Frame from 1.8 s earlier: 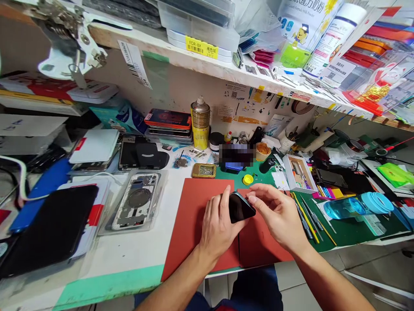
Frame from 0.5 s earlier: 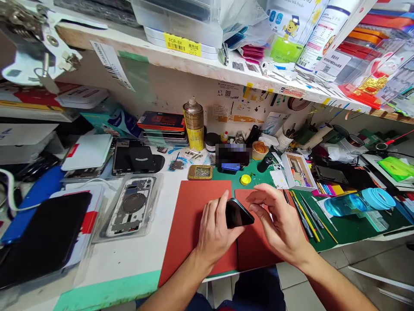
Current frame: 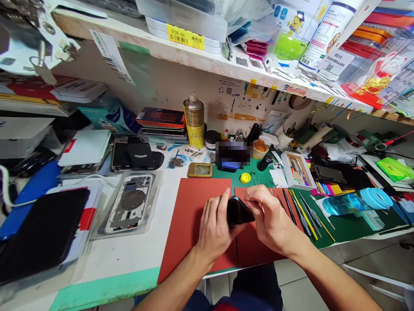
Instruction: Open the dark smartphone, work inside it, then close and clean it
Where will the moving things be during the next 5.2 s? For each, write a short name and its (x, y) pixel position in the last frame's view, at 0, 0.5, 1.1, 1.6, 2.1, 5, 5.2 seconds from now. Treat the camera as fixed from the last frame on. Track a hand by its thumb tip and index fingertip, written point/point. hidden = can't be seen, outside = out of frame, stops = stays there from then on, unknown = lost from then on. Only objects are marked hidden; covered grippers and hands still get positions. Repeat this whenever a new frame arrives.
dark smartphone: (239, 211) (238, 211) (236, 209) (219, 207) (209, 204) (225, 208) (224, 208)
gray precision screwdriver: (313, 214) (313, 214) (313, 214) hidden hidden hidden (292, 183)
left hand: (245, 216)/(228, 188) (244, 214)/(229, 190) (242, 212)/(225, 188) (238, 208)/(208, 180) (227, 217)/(207, 183) (238, 215)/(230, 211) (237, 216)/(232, 211)
right hand: (252, 206)/(244, 200) (250, 209)/(236, 207) (249, 215)/(239, 198) (310, 197)/(305, 202) (307, 215)/(306, 220) unknown

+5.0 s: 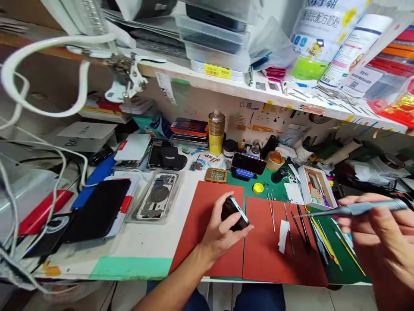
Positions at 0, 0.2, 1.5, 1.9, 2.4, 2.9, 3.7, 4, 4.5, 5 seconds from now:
gray precision screwdriver: hidden (306, 197) (267, 197) (259, 191) (259, 192) stops

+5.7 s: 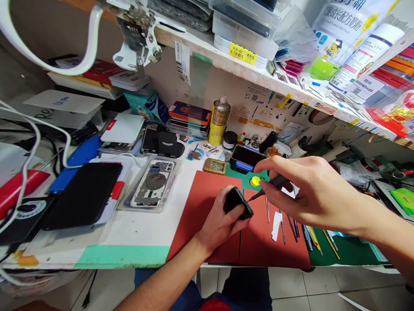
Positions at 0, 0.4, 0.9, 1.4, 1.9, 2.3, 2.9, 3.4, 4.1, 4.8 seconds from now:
gray precision screwdriver: (272, 185) (274, 186) (278, 181) (278, 181) (272, 180) (267, 176) (268, 178) (270, 178) (266, 178) (266, 179)
left hand: (248, 213)/(245, 208) (248, 214)/(245, 206) (246, 215)/(241, 199) stops
right hand: (264, 186)/(254, 178) (268, 185)/(259, 177) (272, 181)/(271, 178) (271, 184)/(270, 179) (265, 181)/(260, 174) (260, 176)/(255, 171) (263, 181)/(255, 172) (260, 178)/(252, 170) (258, 180)/(253, 174) (258, 180)/(253, 177)

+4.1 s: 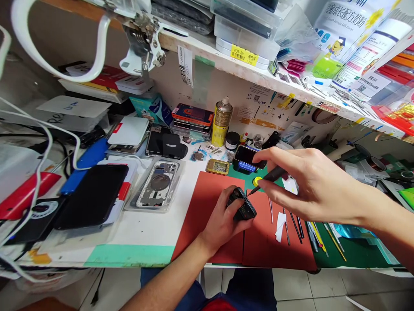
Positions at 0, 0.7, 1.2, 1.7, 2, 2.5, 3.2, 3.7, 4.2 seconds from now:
dark smartphone: (242, 205) (241, 205) (247, 206) (241, 205) (241, 204) (243, 203) (272, 241) (272, 244) (317, 289)
gray precision screwdriver: (269, 178) (269, 179) (267, 180) (265, 182) (264, 183) (300, 211) (301, 215) stops
left hand: (251, 214)/(246, 201) (251, 214)/(247, 201) (259, 226)/(249, 203) (254, 224)/(247, 202) (248, 211)/(244, 202) (250, 210)/(240, 182) (261, 244)/(275, 218) (265, 254)/(298, 236) (303, 239)/(306, 228)

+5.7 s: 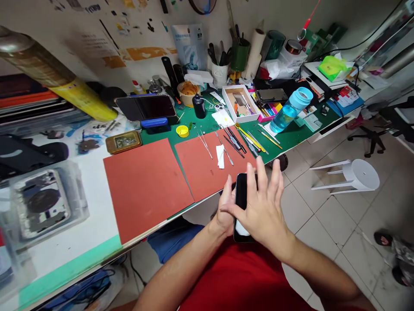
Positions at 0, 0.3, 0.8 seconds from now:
dark smartphone: (244, 207) (240, 206) (235, 194)
left hand: (232, 176)/(252, 170) (220, 173)/(244, 166) (217, 166)/(238, 157)
right hand: (228, 200)/(250, 162) (290, 170)/(297, 157) (283, 196)/(280, 193)

